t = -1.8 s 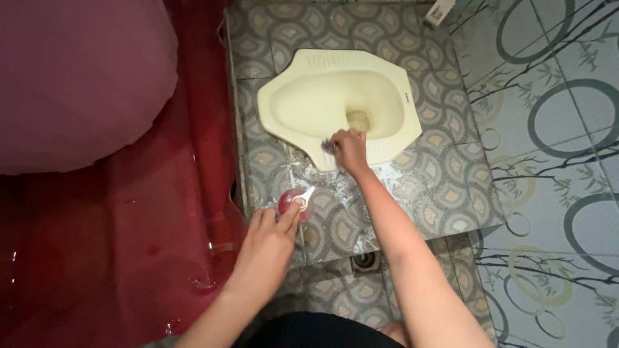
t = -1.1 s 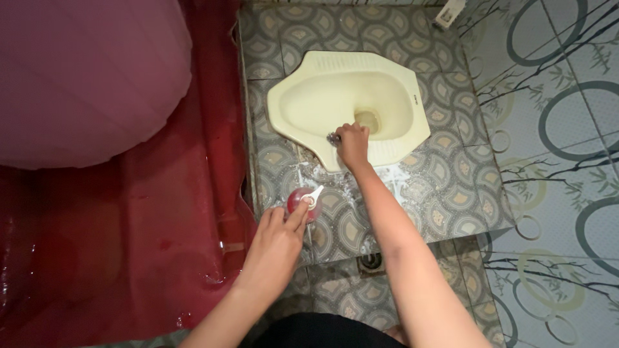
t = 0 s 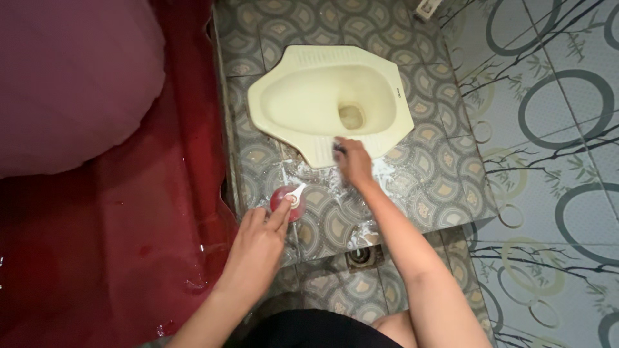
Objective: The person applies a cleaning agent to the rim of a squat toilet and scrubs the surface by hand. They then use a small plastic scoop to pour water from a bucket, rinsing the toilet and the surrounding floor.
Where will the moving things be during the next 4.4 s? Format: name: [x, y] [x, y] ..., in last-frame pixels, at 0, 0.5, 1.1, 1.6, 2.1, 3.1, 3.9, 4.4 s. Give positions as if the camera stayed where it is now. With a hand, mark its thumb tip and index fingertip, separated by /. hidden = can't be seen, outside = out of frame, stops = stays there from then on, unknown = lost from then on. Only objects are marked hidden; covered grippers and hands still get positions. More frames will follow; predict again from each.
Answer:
small steel wool scourer: [339, 148] [319, 158] [317, 157] [312, 153] [304, 138] [306, 139] [317, 163] [329, 156]
left hand: [268, 246]/[282, 209] [273, 241]/[285, 209] stops
right hand: [340, 155]/[338, 140] [322, 166]/[318, 157] [321, 160]/[317, 156] [314, 154]/[313, 151] [306, 142]/[303, 138] [307, 140]/[308, 138] [326, 167]/[320, 160] [330, 158]/[331, 156]

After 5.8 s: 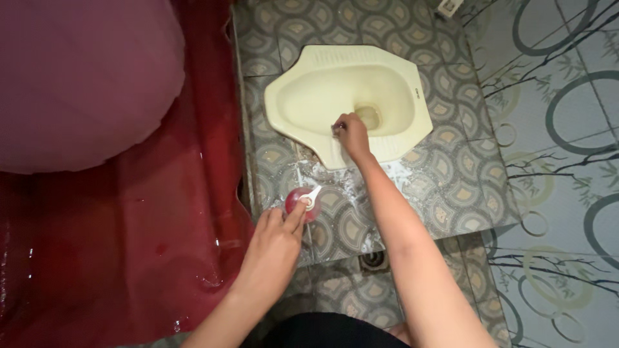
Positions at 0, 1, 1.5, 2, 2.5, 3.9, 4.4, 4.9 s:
small steel wool scourer: [338, 129] [338, 151] [337, 139] [338, 138] [342, 157] [350, 144] [352, 151] [352, 157]
right hand: [338, 132]/[338, 127] [346, 157]/[338, 150] [341, 142]/[340, 138] [343, 141]/[340, 139] [348, 157]/[344, 156] [354, 146]/[351, 142] [357, 152]/[354, 152] [361, 162]/[354, 158]

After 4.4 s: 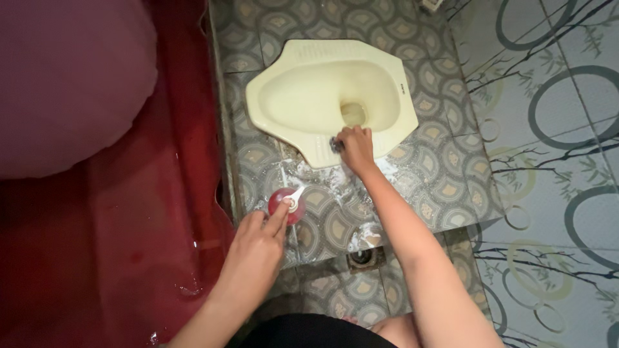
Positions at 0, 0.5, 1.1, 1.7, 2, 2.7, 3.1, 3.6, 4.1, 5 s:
small steel wool scourer: [336, 144] [335, 150] [337, 149] [337, 149] [335, 132] [330, 146] [327, 132] [376, 145] [349, 150] [341, 138]
right hand: [341, 144]/[337, 145] [345, 155]/[338, 151] [344, 152]/[338, 150] [345, 152]/[338, 150] [341, 136]/[334, 134] [339, 151]/[331, 147] [335, 135]/[327, 133] [375, 151]/[375, 144] [354, 153]/[347, 151] [345, 138]/[340, 137]

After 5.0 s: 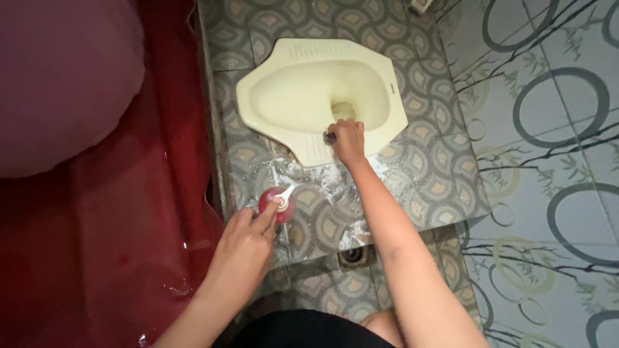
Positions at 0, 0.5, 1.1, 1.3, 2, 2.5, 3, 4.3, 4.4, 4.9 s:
small steel wool scourer: [330, 137] [328, 143] [329, 141] [329, 136] [334, 148] [332, 144] [331, 145] [333, 163] [331, 163] [346, 153]
left hand: [259, 250]/[270, 219] [254, 254]/[267, 223] [258, 250]/[267, 224] [261, 248]/[268, 219] [262, 254]/[270, 222] [271, 242]/[270, 227] [294, 223]/[283, 209] [290, 162]/[279, 169] [295, 159]/[284, 168] [276, 235]/[283, 212]
right hand: [334, 137]/[329, 136] [331, 143]/[327, 142] [333, 142]/[327, 141] [333, 135]/[328, 134] [340, 150]/[334, 146] [338, 148]/[331, 143] [335, 145]/[330, 143] [339, 166]/[332, 161] [340, 165]/[332, 161] [351, 156]/[345, 150]

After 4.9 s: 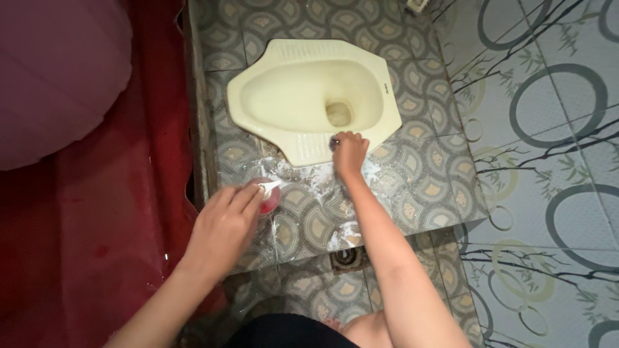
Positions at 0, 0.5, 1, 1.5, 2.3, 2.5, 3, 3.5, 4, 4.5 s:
small steel wool scourer: [334, 143] [342, 138] [327, 129] [329, 131] [335, 143] [336, 141] [337, 150] [336, 152] [341, 149] [341, 134]
left hand: [252, 215]/[259, 193] [261, 215]/[261, 194] [255, 216]/[261, 188] [252, 216]/[261, 191] [241, 228]/[258, 195] [245, 222]/[258, 194] [249, 219]/[257, 198] [269, 203]/[263, 196] [263, 206]/[264, 192] [260, 215]/[263, 194]
right hand: [339, 146]/[334, 140] [346, 142]/[342, 137] [332, 130]/[326, 126] [333, 133]/[329, 128] [340, 146]/[335, 139] [341, 146]/[338, 139] [342, 153]/[337, 147] [343, 154]/[337, 149] [345, 152]/[342, 146] [345, 137]/[341, 131]

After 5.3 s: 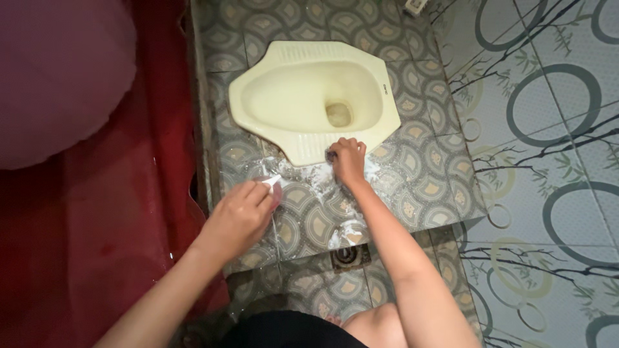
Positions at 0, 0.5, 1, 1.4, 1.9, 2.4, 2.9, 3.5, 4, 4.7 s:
small steel wool scourer: [331, 155] [329, 150] [324, 145] [313, 141] [342, 137] [330, 149] [331, 145] [356, 144] [349, 144] [363, 132]
left hand: [272, 206]/[271, 195] [266, 216]/[269, 200] [261, 219]/[270, 197] [261, 223]/[270, 203] [263, 222]/[271, 200] [268, 224]/[274, 201] [266, 222]/[272, 202] [265, 220]/[271, 202] [263, 223]/[270, 205] [258, 225]/[269, 204]
right hand: [337, 157]/[331, 152] [335, 153]/[329, 150] [329, 147]/[324, 145] [322, 144]/[315, 139] [339, 147]/[341, 142] [332, 153]/[331, 149] [333, 149]/[331, 146] [357, 147]/[357, 145] [350, 146]/[351, 143] [364, 136]/[364, 134]

